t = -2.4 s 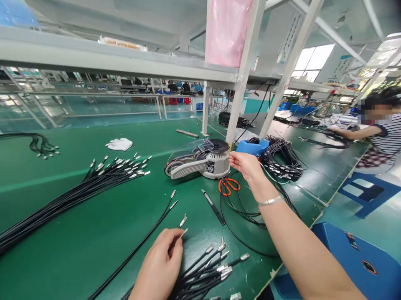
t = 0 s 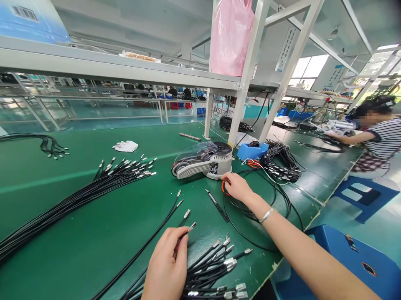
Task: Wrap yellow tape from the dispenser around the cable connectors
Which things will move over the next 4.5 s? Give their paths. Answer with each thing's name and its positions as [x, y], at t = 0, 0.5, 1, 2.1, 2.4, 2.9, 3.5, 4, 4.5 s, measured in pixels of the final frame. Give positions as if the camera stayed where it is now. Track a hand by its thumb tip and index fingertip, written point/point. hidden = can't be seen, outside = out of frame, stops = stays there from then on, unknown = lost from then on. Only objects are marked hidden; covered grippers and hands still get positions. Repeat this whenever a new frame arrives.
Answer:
piece of yellow tape: [216, 187] [203, 212] [201, 231] [195, 240] [194, 240] [194, 240] [193, 236] [190, 228] [190, 229]
left hand: [188, 237]/[190, 234] [183, 236]/[184, 231] [188, 237]/[188, 232] [181, 247]/[187, 242] [182, 248]/[192, 241] [180, 249]/[193, 237] [182, 245]/[190, 229] [186, 241]/[187, 232] [185, 238]/[186, 240]
right hand: [228, 183]/[223, 180] [208, 215]/[205, 214] [207, 245]/[200, 236] [203, 254]/[193, 246] [202, 253]/[193, 245] [202, 252]/[192, 245] [202, 251]/[192, 241] [194, 228]/[196, 232] [192, 235]/[192, 239]

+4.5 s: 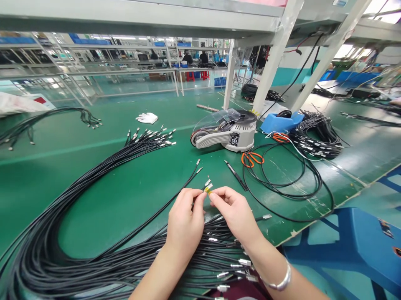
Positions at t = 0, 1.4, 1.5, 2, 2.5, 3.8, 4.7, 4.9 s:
black cable with metal connector: [208, 188] [215, 199] [216, 198] [228, 220] [229, 235] stops
black cable with metal connector: [207, 182] [207, 182] [207, 182] [207, 182] [219, 185] [214, 181] stops
piece of yellow tape: [207, 190] [215, 200] [216, 199] [228, 220] [228, 235] stops
piece of yellow tape: hidden hidden hidden hidden hidden [257, 111] [216, 190] [215, 190]
left hand: [203, 196]/[204, 198] [214, 203]/[209, 212] [216, 203]/[211, 211] [225, 216]/[226, 225] [217, 187]/[214, 190] [212, 193]/[213, 192] [209, 198]/[211, 194] [207, 198]/[212, 191]
right hand: [210, 194]/[210, 198] [221, 198]/[215, 191] [223, 197]/[220, 195] [233, 220]/[233, 223] [241, 215]/[237, 213] [262, 107]/[262, 112] [223, 208]/[217, 193] [221, 208]/[216, 193]

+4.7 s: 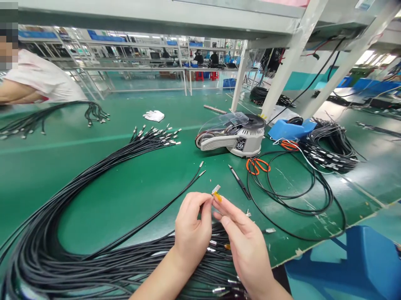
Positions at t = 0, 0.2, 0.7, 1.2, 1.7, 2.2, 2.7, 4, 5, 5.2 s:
black cable with metal connector: [216, 190] [215, 190] [215, 189] [213, 189] [215, 189] [216, 192] [214, 192] [217, 213] [237, 223] [231, 214]
piece of yellow tape: [218, 197] [217, 196] [217, 198] [215, 193] [214, 191] [215, 193] [212, 193] [216, 215] [237, 223] [230, 214]
left hand: [210, 204]/[213, 201] [208, 205]/[214, 198] [208, 206]/[216, 194] [207, 202]/[210, 189] [209, 203]/[211, 194] [210, 198]/[211, 202] [210, 196]/[209, 202] [214, 217]/[204, 229] [233, 221]/[230, 234] [211, 189]/[211, 193]
right hand: [224, 217]/[219, 200] [222, 217]/[218, 200] [222, 217]/[217, 200] [222, 214]/[219, 196] [216, 195]/[218, 199] [218, 197]/[217, 200] [216, 196]/[214, 199] [219, 213]/[217, 208] [238, 220]/[238, 224] [237, 213]/[237, 218]

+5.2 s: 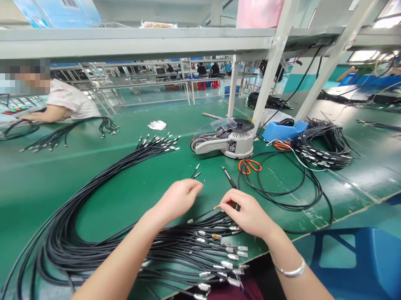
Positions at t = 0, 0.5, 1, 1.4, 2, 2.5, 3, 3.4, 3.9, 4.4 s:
black cable with metal connector: [217, 208] [221, 219] [221, 219] [221, 219] [222, 215] [222, 214] [222, 215] [225, 219] [223, 209] [223, 209]
black cable with metal connector: [197, 175] [201, 173] [209, 186] [210, 189] stops
piece of yellow tape: [216, 208] [220, 219] [220, 219] [220, 219] [221, 215] [221, 215] [222, 216] [225, 219] [222, 210] [222, 210]
left hand: [202, 187]/[204, 191] [200, 177]/[199, 181] [208, 188]/[209, 186] [205, 191]/[207, 186] [204, 218]/[206, 222] [220, 219]/[221, 217] [221, 218]/[220, 227] [225, 221]/[224, 231] [208, 219]/[212, 214] [203, 231]/[204, 232]
right hand: [225, 208]/[225, 212] [239, 177]/[236, 181] [211, 179]/[212, 180] [231, 210]/[225, 199] [228, 214]/[225, 213] [226, 211]/[227, 215] [226, 214]/[228, 219] [228, 218]/[229, 223] [232, 222]/[231, 223] [226, 236]/[226, 239]

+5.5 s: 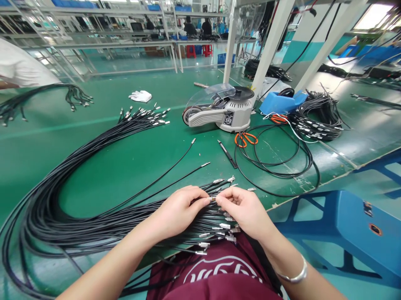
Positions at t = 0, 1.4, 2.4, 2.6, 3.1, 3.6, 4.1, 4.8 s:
black cable with metal connector: [205, 164] [212, 166] hidden hidden [201, 157] stops
piece of yellow tape: hidden hidden hidden [258, 83] [203, 162] stops
left hand: [211, 199]/[212, 205] [211, 167]/[211, 170] unknown
right hand: [217, 199]/[219, 203] [217, 164]/[214, 165] unknown

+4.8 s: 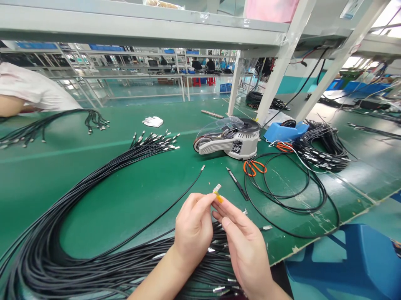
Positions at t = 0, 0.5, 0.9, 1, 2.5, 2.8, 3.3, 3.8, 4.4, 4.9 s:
black cable with metal connector: [217, 189] [217, 188] [215, 189] [215, 189] [216, 193] [232, 213] [222, 202] [228, 204] [229, 204] [229, 199]
piece of yellow tape: [219, 198] [220, 197] [216, 194] [217, 195] [214, 195] [230, 215] [222, 202] [227, 204] [229, 205] [228, 200]
left hand: [207, 206]/[216, 198] [206, 207]/[217, 194] [205, 204]/[212, 189] [205, 203]/[211, 188] [212, 196]/[213, 206] [222, 208]/[221, 220] [220, 204]/[218, 217] [220, 209]/[223, 209] [227, 211]/[232, 205] [220, 210]/[227, 199]
right hand: [225, 219]/[219, 202] [225, 217]/[219, 199] [222, 216]/[218, 198] [222, 217]/[219, 198] [219, 199]/[216, 202] [222, 196]/[220, 194] [223, 208]/[222, 205] [238, 201]/[229, 187] [232, 200]/[233, 208] [229, 194]/[233, 205]

